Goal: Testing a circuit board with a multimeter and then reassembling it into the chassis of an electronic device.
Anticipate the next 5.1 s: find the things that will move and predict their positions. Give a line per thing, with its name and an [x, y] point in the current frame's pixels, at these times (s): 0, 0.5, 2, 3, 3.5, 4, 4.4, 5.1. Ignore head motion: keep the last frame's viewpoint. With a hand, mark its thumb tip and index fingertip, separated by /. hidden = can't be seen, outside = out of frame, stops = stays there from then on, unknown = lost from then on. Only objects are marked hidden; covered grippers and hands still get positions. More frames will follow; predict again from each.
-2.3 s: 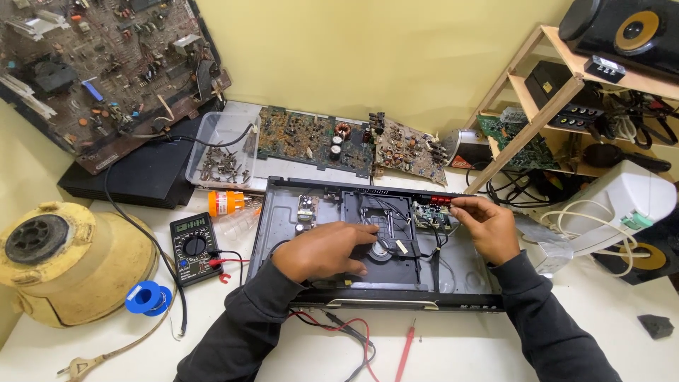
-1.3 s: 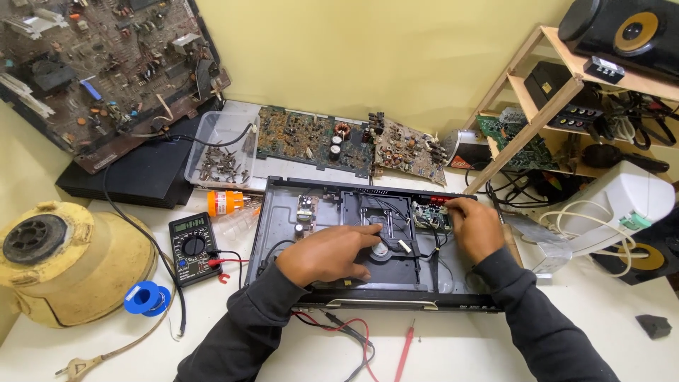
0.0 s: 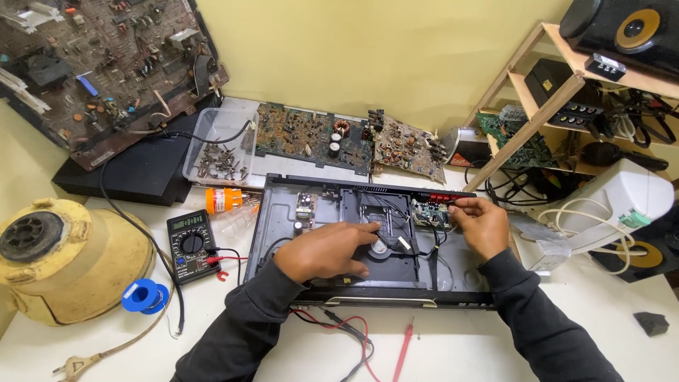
left hand: [366, 276]/[376, 239] [367, 278]/[377, 239] [344, 312]/[393, 281] [346, 308]/[393, 280] stops
right hand: [450, 210]/[457, 201] [453, 207]/[448, 204] [453, 208]/[448, 209] [467, 218]/[449, 205] [469, 215]/[456, 208] [459, 216]/[453, 205] [466, 219]/[457, 202] [461, 208]/[450, 203]

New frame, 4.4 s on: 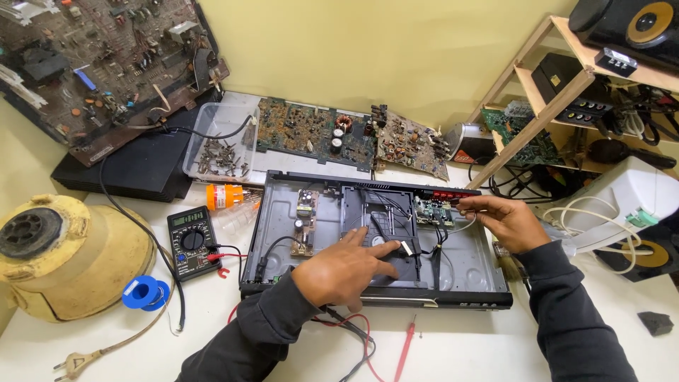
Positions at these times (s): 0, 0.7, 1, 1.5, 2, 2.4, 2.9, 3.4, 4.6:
right hand: [469, 216]/[460, 199] [465, 205]/[454, 200] [463, 205]/[451, 202] [461, 209]/[455, 203] [463, 205]/[454, 202] [461, 204]/[454, 202] [461, 206]/[455, 201] [454, 210]/[452, 206] [450, 210]/[450, 204]

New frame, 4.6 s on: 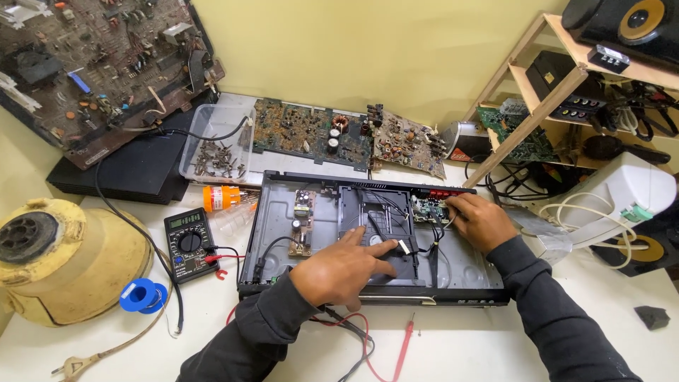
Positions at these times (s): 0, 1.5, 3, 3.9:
left hand: [350, 304]/[393, 276] [348, 304]/[393, 276] [348, 305]/[392, 275] [373, 291]/[394, 264]
right hand: [447, 209]/[447, 202] [448, 208]/[445, 203] [449, 210]/[441, 205] [461, 212]/[447, 197]

